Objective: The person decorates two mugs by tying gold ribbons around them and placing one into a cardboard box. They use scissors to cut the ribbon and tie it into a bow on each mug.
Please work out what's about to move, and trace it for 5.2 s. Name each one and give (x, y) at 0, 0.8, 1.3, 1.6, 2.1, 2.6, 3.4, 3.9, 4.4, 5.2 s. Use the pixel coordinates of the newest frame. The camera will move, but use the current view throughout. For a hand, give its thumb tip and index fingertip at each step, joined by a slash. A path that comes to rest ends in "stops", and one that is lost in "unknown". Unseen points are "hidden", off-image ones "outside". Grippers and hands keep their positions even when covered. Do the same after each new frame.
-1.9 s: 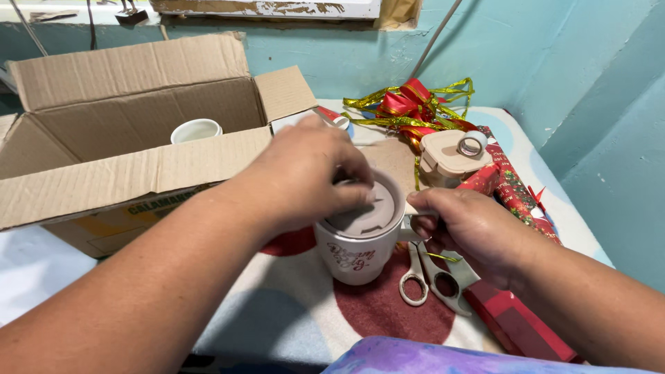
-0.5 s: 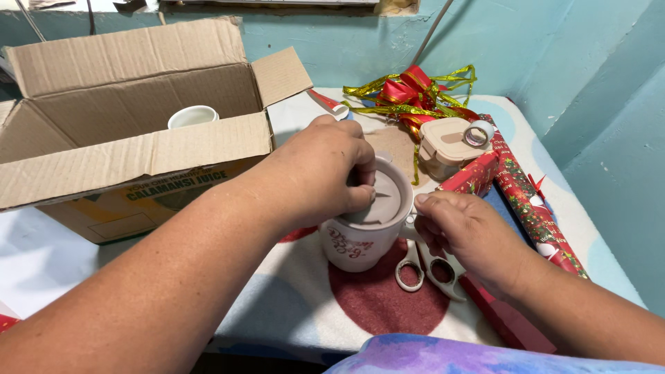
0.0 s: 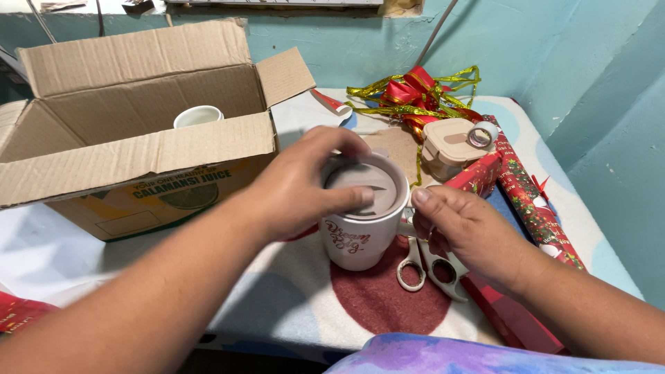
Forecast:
cream Dream Big mug with lid: (363, 218) (374, 180) (361, 154) (361, 153) (357, 173) (357, 174) (363, 165) (364, 149) (358, 155) (358, 155)
gold ribbon strip: (419, 177) (419, 177) (419, 177) (419, 177) (419, 177) (419, 177) (455, 145) (443, 161) (436, 156) (356, 203)
left hand: (368, 193)/(355, 157) (321, 121)/(396, 141) (311, 114)/(376, 128) (310, 115)/(361, 132) (308, 104)/(356, 126) (301, 124)/(333, 141) (352, 139)/(309, 154) (361, 115)/(349, 135) (427, 121)/(460, 174) (354, 166)/(368, 185)
right hand: (419, 196)/(420, 229) (435, 118)/(441, 152) (422, 99)/(418, 132) (416, 99)/(414, 131) (407, 125)/(398, 147) (418, 224)/(425, 207) (457, 148)/(449, 173) (446, 173)/(434, 195) (439, 170)/(433, 196) (448, 218)/(445, 227)

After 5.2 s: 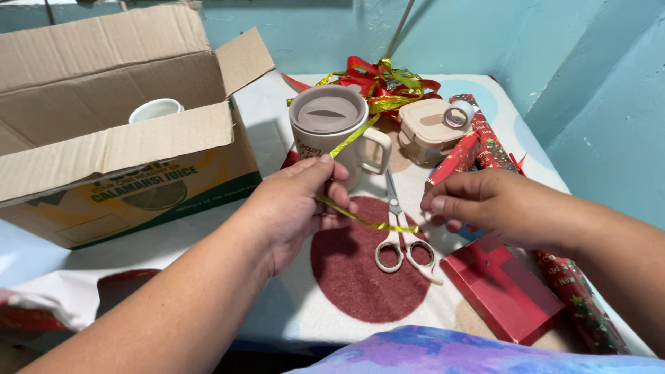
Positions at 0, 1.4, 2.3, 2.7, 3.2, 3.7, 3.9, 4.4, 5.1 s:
cream Dream Big mug with lid: (330, 139) (330, 139) (330, 139) (330, 139) (330, 139) (330, 139) (330, 139) (330, 139) (336, 152)
white-handled scissors: (399, 228) (402, 237) (425, 209) (395, 203) (392, 196) (433, 133) (432, 173) (382, 244) (378, 242)
gold ribbon strip: (330, 197) (308, 200) (285, 200) (287, 207) (277, 213) (295, 209) (306, 223) (322, 197) (319, 218)
red and gold ribbon bundle: (372, 85) (348, 99) stops
left hand: (327, 160)/(342, 178) (309, 204)/(318, 209) (278, 195)/(291, 206) (276, 205)/(283, 215) (268, 209)/(270, 225) (270, 199)/(275, 210) (280, 197)/(284, 208) (300, 201)/(306, 212) (312, 193)/(318, 202)
right hand: (426, 204)/(425, 213) (438, 259)/(433, 235) (462, 238)/(431, 241) (433, 222)/(403, 230) (420, 219)/(408, 224) (436, 168)/(419, 157) (426, 196)/(421, 194) (394, 238)/(381, 217) (378, 171)/(380, 162)

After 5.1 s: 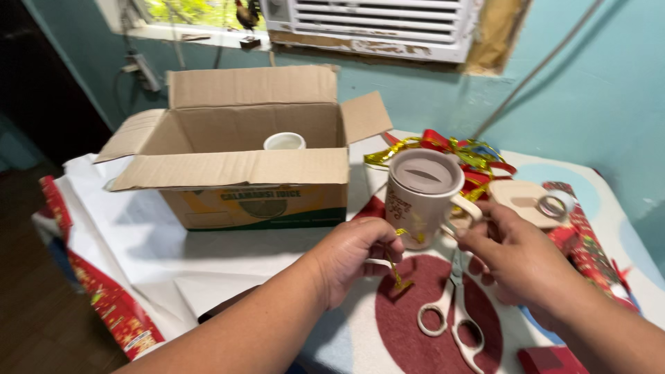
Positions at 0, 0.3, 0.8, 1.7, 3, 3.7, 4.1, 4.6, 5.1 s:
cream Dream Big mug with lid: (421, 202) (422, 202) (418, 191) (406, 202) stops
gold ribbon strip: (398, 255) (402, 238) (414, 245) (442, 245) (430, 251) (424, 228) (448, 214) (435, 226) (434, 263)
left hand: (391, 232)/(395, 241) (389, 222)/(391, 230) (409, 226)/(411, 236) (437, 246)/(426, 259) (410, 241)/(421, 240) (386, 205)/(393, 215) (400, 217)/(402, 228) (412, 241)/(423, 228) (414, 240)/(427, 244)
right hand: (457, 229)/(460, 221) (450, 222)/(441, 242) (433, 223)/(422, 241) (438, 254)/(429, 225) (427, 228)/(418, 238) (450, 232)/(448, 249) (471, 213)/(463, 225) (436, 223)/(427, 233) (456, 212)/(441, 216)

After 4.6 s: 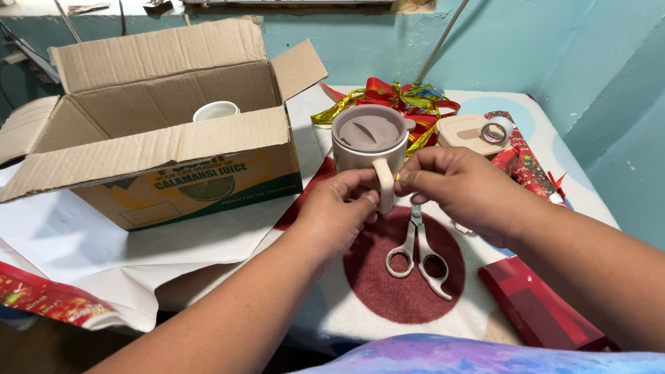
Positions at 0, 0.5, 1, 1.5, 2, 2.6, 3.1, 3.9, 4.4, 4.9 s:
gold ribbon strip: (398, 178) (402, 215) (387, 175) (389, 178) (391, 176) (398, 169) (397, 167) (364, 143) (388, 124) (379, 123)
left hand: (378, 197)/(387, 183) (380, 196)/(393, 198) (345, 167)/(352, 185) (360, 151)/(364, 171) (366, 161)/(367, 177) (371, 157)/(368, 177) (355, 165)/(368, 157) (360, 144)/(373, 139) (378, 153)/(380, 120) (377, 142)/(377, 137)
right hand: (399, 175)/(391, 187) (416, 159)/(403, 167) (454, 150)/(445, 158) (451, 144)/(438, 154) (446, 142)/(436, 151) (456, 133)/(443, 141) (453, 129)/(441, 139) (423, 118)/(416, 127) (393, 106)/(390, 116) (392, 114)/(383, 115)

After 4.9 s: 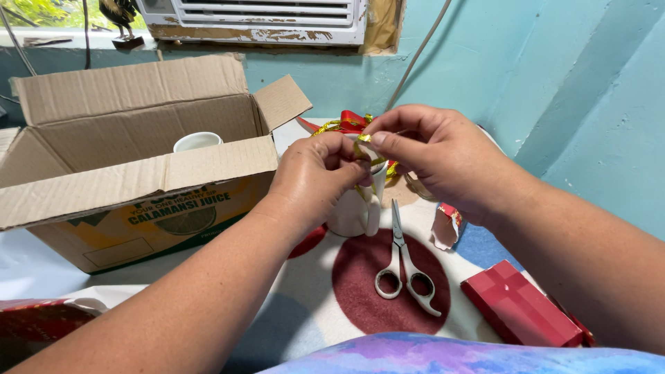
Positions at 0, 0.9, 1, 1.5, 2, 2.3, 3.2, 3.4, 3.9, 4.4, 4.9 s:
gold ribbon strip: (367, 152) (363, 160) (361, 160) (363, 186) (370, 177) (363, 182) (361, 182) (360, 181) (374, 181) (373, 176) (374, 175)
left hand: (366, 169)/(365, 164) (375, 172)/(363, 169) (371, 175)/(358, 168) (360, 186)/(338, 182) (364, 177)/(356, 177) (355, 179)/(348, 182) (360, 181)/(354, 183) (368, 180)/(361, 183) (370, 179)/(365, 176) (368, 171)/(369, 179) (372, 167)/(372, 176)
right hand: (380, 142)/(370, 144) (367, 171)/(372, 174) (373, 174)/(375, 165) (367, 197)/(364, 169) (374, 191)/(365, 193) (376, 189)/(386, 164) (367, 192)/(368, 170) (375, 189)/(370, 175) (383, 181)/(373, 189) (397, 161)/(397, 179) (385, 169)/(387, 183)

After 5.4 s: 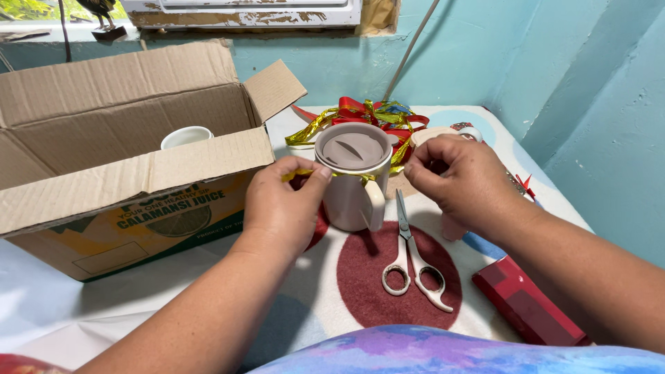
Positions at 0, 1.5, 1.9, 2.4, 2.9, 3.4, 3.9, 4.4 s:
gold ribbon strip: (362, 177) (366, 183) (366, 183) (366, 181) (383, 175) (386, 166) stops
left hand: (328, 172)/(322, 179) (347, 187)/(346, 197) (361, 196)/(357, 210) (349, 177)/(355, 188) (370, 171)/(372, 171) (377, 176)/(377, 168) (377, 172)/(364, 163) (378, 172)/(375, 169)
right hand: (407, 166)/(413, 178) (384, 176)/(385, 182) (387, 182)/(382, 180) (390, 177)/(389, 178) (404, 163)/(405, 180) (409, 160)/(405, 171) (395, 168)/(387, 169) (399, 159)/(390, 168)

